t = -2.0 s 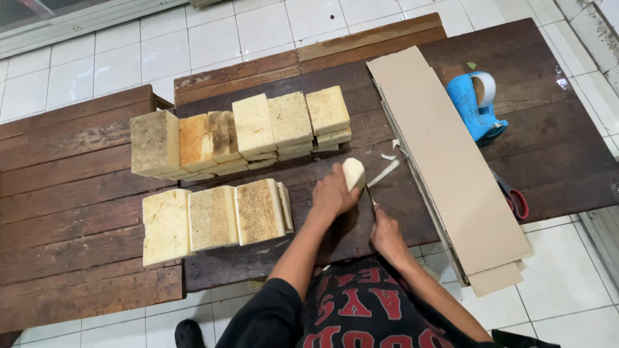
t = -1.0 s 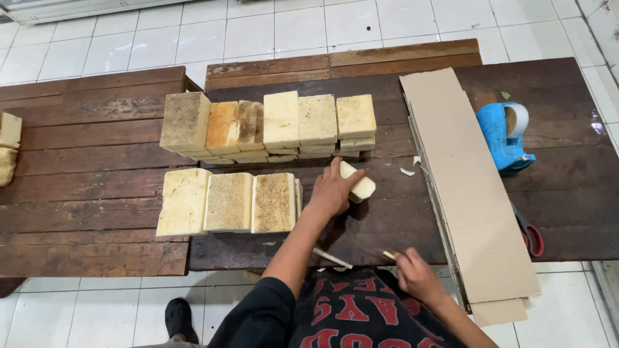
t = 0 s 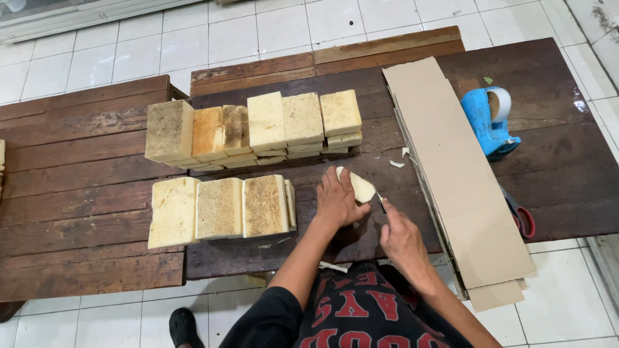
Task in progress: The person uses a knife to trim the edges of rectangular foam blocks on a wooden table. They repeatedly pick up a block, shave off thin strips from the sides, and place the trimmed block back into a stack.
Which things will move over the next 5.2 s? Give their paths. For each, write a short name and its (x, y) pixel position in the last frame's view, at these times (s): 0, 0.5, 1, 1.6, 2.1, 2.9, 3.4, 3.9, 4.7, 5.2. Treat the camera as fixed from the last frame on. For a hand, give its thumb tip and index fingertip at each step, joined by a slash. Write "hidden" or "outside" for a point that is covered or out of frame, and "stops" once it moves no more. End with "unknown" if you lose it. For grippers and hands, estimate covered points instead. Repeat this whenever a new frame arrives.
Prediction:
small knife: (380, 199) (380, 199) (379, 200) (377, 204) (374, 205) (374, 206) (375, 213) (409, 213) (391, 190) (359, 249)
foam block with dark brown face: (357, 187) (359, 186) (359, 187) (359, 187) (358, 187) (358, 187) (358, 187) (348, 189) (345, 162) (340, 172)
thin foam strip: hidden hidden hidden hidden (394, 201) (394, 201) (394, 201) (394, 201) (361, 245) (355, 266)
left hand: (370, 208)/(346, 171) (370, 207)/(347, 173) (371, 207)/(347, 173) (371, 206)/(347, 173) (372, 206)/(346, 172) (371, 209)/(344, 173) (372, 207)/(345, 173) (353, 219)/(351, 179) (341, 193)/(326, 161) (343, 195)/(323, 169)
right hand: (387, 229)/(382, 204) (386, 229)/(382, 204) (385, 231)/(380, 208) (384, 231)/(380, 210) (380, 225)/(375, 208) (381, 231)/(376, 214) (381, 233)/(376, 214) (412, 234)/(414, 222) (400, 212)/(401, 199) (374, 257)/(369, 248)

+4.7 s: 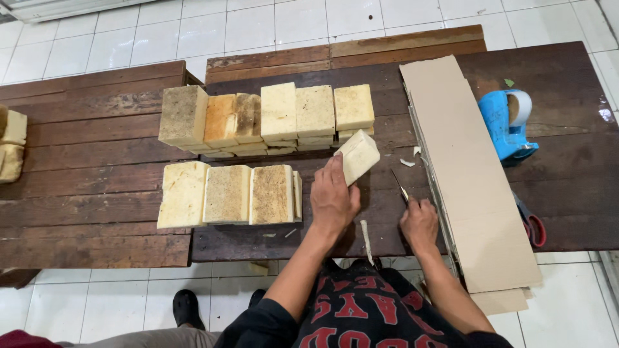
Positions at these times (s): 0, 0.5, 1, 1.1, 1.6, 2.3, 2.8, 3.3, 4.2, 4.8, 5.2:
small knife: (401, 189) (364, 246) (416, 197) (411, 195) (410, 194) (406, 194) (402, 199) (399, 203) (422, 203) (348, 245) (430, 225)
foam block with dark brown face: (357, 158) (351, 167) (391, 186) (391, 185) (391, 184) (391, 184) (389, 184) (389, 184) (364, 174) (368, 169) (371, 186)
thin foam strip: (367, 242) (359, 263) hidden hidden hidden hidden hidden hidden hidden hidden hidden
left hand: (351, 188)/(338, 155) (352, 190)/(334, 163) (389, 212)/(375, 177) (392, 211)/(375, 178) (391, 206)/(378, 173) (392, 205)/(382, 172) (391, 205)/(381, 172) (389, 205)/(380, 171) (369, 193)/(347, 168) (366, 189)/(352, 163) (356, 207)/(364, 172)
right hand: (409, 211)/(410, 199) (378, 254)/(375, 245) (415, 218)/(416, 197) (414, 218)/(411, 197) (410, 223)/(408, 200) (407, 221)/(406, 199) (404, 225)/(403, 206) (402, 226)/(400, 208) (421, 222)/(426, 215) (365, 250)/(367, 250) (437, 241)/(436, 241)

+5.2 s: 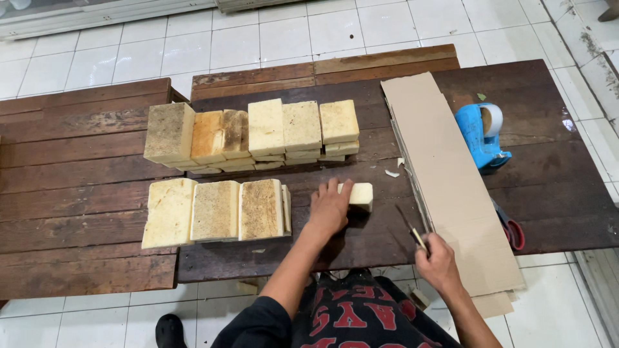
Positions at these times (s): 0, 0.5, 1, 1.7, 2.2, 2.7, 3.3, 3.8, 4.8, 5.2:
small knife: (415, 233) (388, 203) (390, 206) (380, 225) (378, 224) (377, 222) (379, 217) (382, 217) (351, 243) (325, 236)
foam block with dark brown face: (357, 196) (367, 202) (369, 204) (360, 218) (360, 218) (360, 218) (360, 218) (356, 217) (331, 211) (321, 187)
left hand: (343, 218)/(350, 183) (351, 210)/(356, 187) (352, 206)/(356, 188) (347, 228)/(351, 214) (347, 227)/(351, 215) (348, 231)/(350, 214) (347, 232)/(350, 214) (341, 231)/(344, 213) (333, 227)/(310, 198) (321, 207)/(293, 177)
right hand: (423, 249)/(421, 248) (402, 229)/(391, 208) (407, 234)/(395, 215) (399, 255)/(392, 237) (394, 252)/(388, 234) (393, 245)/(385, 230) (390, 234)/(382, 220) (393, 238)/(385, 223) (368, 247)/(368, 248) (338, 243)/(337, 243)

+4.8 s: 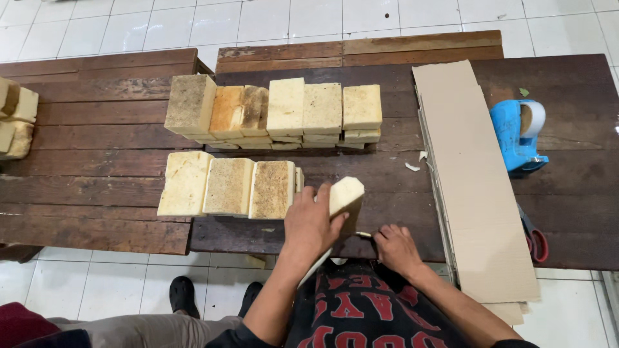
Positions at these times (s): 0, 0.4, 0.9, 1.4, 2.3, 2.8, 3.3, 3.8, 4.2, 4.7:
small knife: (363, 234) (337, 224) (393, 238) (401, 197) (366, 178) (194, 108) (179, 116) (308, 152) (382, 248) (421, 239)
foam block with dark brown face: (345, 201) (338, 175) (338, 185) (377, 212) (320, 197) stops
foam block with gray-brown face: (190, 104) (190, 104) (190, 104) (190, 104) (190, 104) (190, 104) (191, 102) (292, 118) (375, 210) (382, 183)
left hand: (345, 218)/(325, 185) (335, 197)/(310, 163) (333, 189)/(305, 164) (360, 201)/(343, 173) (255, 227)/(259, 224) (233, 246)/(241, 243) (199, 234)/(204, 232) (253, 223)/(259, 219) (362, 182)/(351, 160) (380, 195)/(366, 174)
right hand: (379, 240)/(379, 241) (349, 232)/(349, 232) (411, 248)/(400, 245) (386, 216)/(391, 206) (353, 182)/(366, 195) (195, 125)/(209, 122) (186, 126)/(190, 120) (312, 151)/(302, 136) (410, 250)/(386, 231) (404, 244)/(419, 227)

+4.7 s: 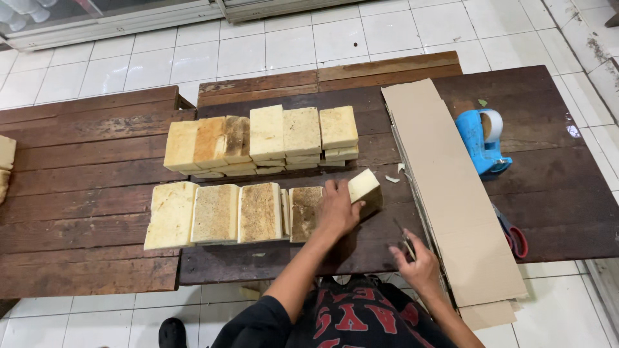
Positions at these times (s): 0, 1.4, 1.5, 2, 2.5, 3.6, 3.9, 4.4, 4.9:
small knife: (407, 244) (390, 199) (389, 200) (389, 203) (382, 208) (405, 238) (384, 220) (378, 217) (376, 212)
left hand: (363, 204)/(347, 186) (380, 209)/(362, 190) (380, 209)/(362, 190) (378, 208)/(362, 191) (377, 208)/(361, 191) (364, 207)/(360, 179) (370, 207)/(357, 186) (371, 207)/(355, 188) (366, 205)/(351, 183)
right hand: (392, 250)/(404, 232) (390, 224)/(390, 200) (388, 224)/(389, 200) (390, 229)/(389, 206) (386, 228)/(386, 209) (409, 252)/(407, 237) (385, 231)/(389, 217) (378, 235)/(380, 220) (375, 235)/(378, 218)

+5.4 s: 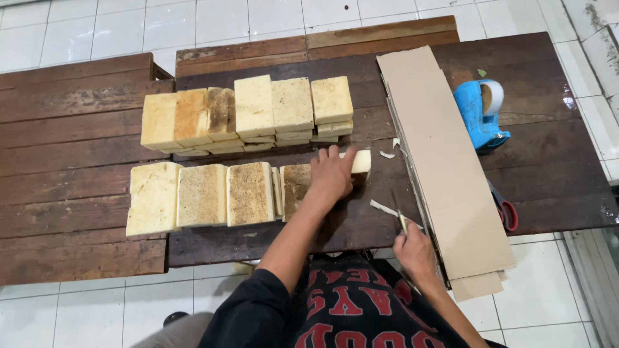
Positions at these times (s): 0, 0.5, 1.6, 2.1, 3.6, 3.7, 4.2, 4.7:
small knife: (401, 219) (375, 220) (385, 187) (383, 190) (375, 195) (377, 197) (402, 182) (393, 186)
foam block with gray-brown face: (359, 163) (360, 165) (364, 175) (361, 173) (358, 177) (355, 173) (363, 184) (344, 168)
thin foam strip: (387, 210) (361, 251) hidden hidden hidden hidden hidden hidden
thin foam strip: hidden hidden hidden hidden (391, 166) (391, 166) (391, 166) (356, 240)
left hand: (352, 181)/(351, 153) (372, 180)/(364, 153) (382, 194)/(343, 163) (377, 191)/(341, 164) (374, 193)/(338, 167) (371, 190)/(336, 164) (379, 204)/(359, 164) (347, 192)/(329, 151)
right hand: (399, 236)/(402, 227) (390, 237)/(389, 232) (390, 215)/(388, 193) (387, 216)/(383, 194) (380, 216)/(377, 198) (384, 218)/(380, 202) (402, 201)/(406, 184) (399, 205)/(398, 197)

